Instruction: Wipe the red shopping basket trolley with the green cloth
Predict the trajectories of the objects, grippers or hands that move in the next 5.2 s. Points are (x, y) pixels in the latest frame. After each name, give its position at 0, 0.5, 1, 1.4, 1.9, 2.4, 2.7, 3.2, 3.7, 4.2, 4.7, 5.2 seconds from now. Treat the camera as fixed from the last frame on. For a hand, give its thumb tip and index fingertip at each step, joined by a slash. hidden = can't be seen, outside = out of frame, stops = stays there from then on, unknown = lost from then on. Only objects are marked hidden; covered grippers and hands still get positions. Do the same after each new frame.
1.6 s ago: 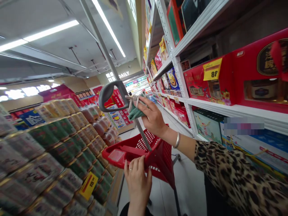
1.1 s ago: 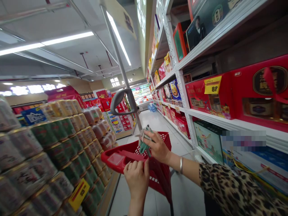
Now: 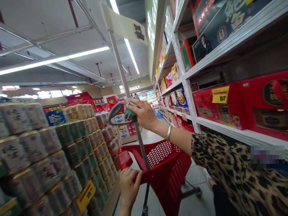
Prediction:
red shopping basket trolley: (158, 165) (168, 165) (165, 162) (163, 163) (163, 162) (159, 163) (156, 163) (157, 158) (161, 151) (163, 148) stops
green cloth: (130, 110) (146, 155) (165, 170) (177, 163) (177, 160) (168, 164) (168, 165) (159, 174) (165, 165) (176, 157) (193, 151) (182, 156)
left hand: (140, 170)/(140, 175) (139, 164)/(136, 177) (137, 164)/(133, 175) (137, 164)/(133, 175) (138, 164)/(135, 175) (134, 164)/(132, 172) (130, 163)/(129, 169) (140, 156)/(137, 165) (139, 150)/(135, 156) (141, 145)/(138, 148) stops
right hand: (135, 111)/(125, 107) (150, 159)/(141, 155) (171, 173)/(161, 167) (182, 165)/(173, 160) (180, 162)/(173, 159) (173, 167)/(164, 161) (171, 167)/(164, 164) (161, 179)/(157, 179) (166, 171)/(161, 171) (178, 162)/(173, 161) (198, 155)/(192, 150) (185, 161)/(181, 154)

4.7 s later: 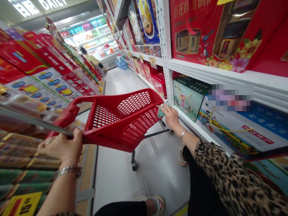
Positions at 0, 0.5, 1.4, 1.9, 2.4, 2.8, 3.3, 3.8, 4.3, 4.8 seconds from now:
green cloth: (162, 111) (149, 119) (124, 146) (153, 122) (166, 112) (161, 115) (147, 126) (127, 144) (133, 136) (119, 125)
left hand: (77, 129)/(74, 137) (76, 130)/(75, 137) (76, 132)/(70, 142) (76, 131)/(74, 136) (77, 132)/(69, 132) unknown
right hand: (166, 114)/(160, 109) (153, 124)/(148, 117) (124, 152)/(122, 152) (155, 124)/(150, 124) (169, 115)/(166, 110) (163, 120)/(162, 113) (150, 130)/(148, 125) (130, 149)/(126, 151) (136, 138)/(130, 140) (121, 130)/(114, 129)

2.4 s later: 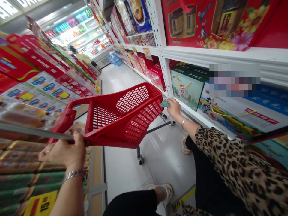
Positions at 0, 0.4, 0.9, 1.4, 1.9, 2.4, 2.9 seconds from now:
green cloth: (166, 104) (162, 108) (149, 120) (130, 140) (135, 131) (119, 122) (145, 105)
right hand: (170, 107)/(165, 102) (163, 112)/(162, 106) (152, 124)/(149, 119) (134, 143)/(130, 146) (139, 133)/(133, 135) (122, 127)/(115, 127) (148, 108)/(141, 106)

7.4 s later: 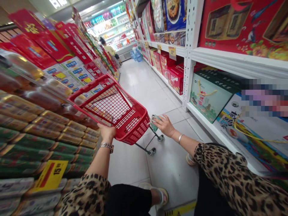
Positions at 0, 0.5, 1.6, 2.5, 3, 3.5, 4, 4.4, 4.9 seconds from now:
red shopping basket trolley: (121, 114) (116, 117) (133, 128) (147, 127) (144, 128) (136, 129) stops
green cloth: (154, 123) (139, 129) (158, 122) (165, 105) (168, 111) (161, 104) (171, 113) (167, 107) (151, 86)
left hand: (116, 128)/(98, 123) (115, 133)/(102, 126) (124, 147)/(108, 134) (147, 146)/(131, 136) (151, 146)/(134, 137) (151, 148)/(131, 141) (153, 148)/(131, 141) (153, 148)/(131, 141) (153, 150)/(132, 142)
right hand: (156, 123)/(152, 124) (141, 132)/(137, 133) (161, 122)/(154, 122) (169, 109)/(164, 110) (172, 118)/(168, 118) (164, 105)/(161, 103) (175, 117)/(170, 116) (169, 110)/(165, 108) (151, 87)/(149, 84)

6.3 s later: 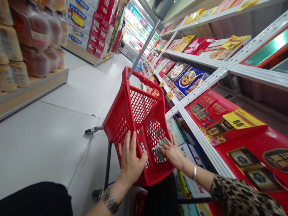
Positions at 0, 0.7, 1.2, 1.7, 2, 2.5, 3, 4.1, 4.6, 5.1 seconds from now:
green cloth: (161, 150) (163, 130) (159, 104) (148, 101) (126, 99) (133, 102) (140, 107) (134, 110) (129, 107) (146, 103)
left hand: (141, 150)/(134, 132) (140, 150)/(133, 133) (138, 154)/(133, 137) (134, 154)/(128, 136) (131, 153)/(125, 135) (129, 154)/(124, 135) (130, 153)/(124, 136) (129, 153)/(123, 134) stops
right hand: (162, 151)/(160, 152) (168, 131)/(162, 128) (163, 105)/(158, 104) (153, 104)/(148, 101) (126, 106)/(121, 105) (135, 106)/(132, 105) (141, 110)/(137, 109) (141, 112)/(136, 109) (130, 110)/(127, 110) (148, 104)/(145, 102)

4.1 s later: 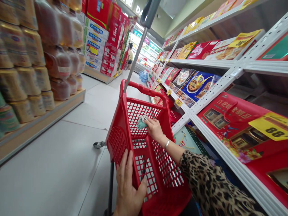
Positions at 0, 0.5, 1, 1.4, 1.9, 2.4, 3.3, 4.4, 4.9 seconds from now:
green cloth: (142, 122) (136, 120) (154, 114) (135, 100) (153, 105) (171, 116) (170, 159) (167, 180) (155, 183)
right hand: (149, 124)/(144, 121) (138, 123)/(135, 122) (156, 115)/(153, 113) (139, 102)/(133, 99) (158, 107)/(152, 103) (176, 120)/(170, 116) (176, 167)/(167, 156) (175, 192)/(163, 179) (164, 194)/(153, 183)

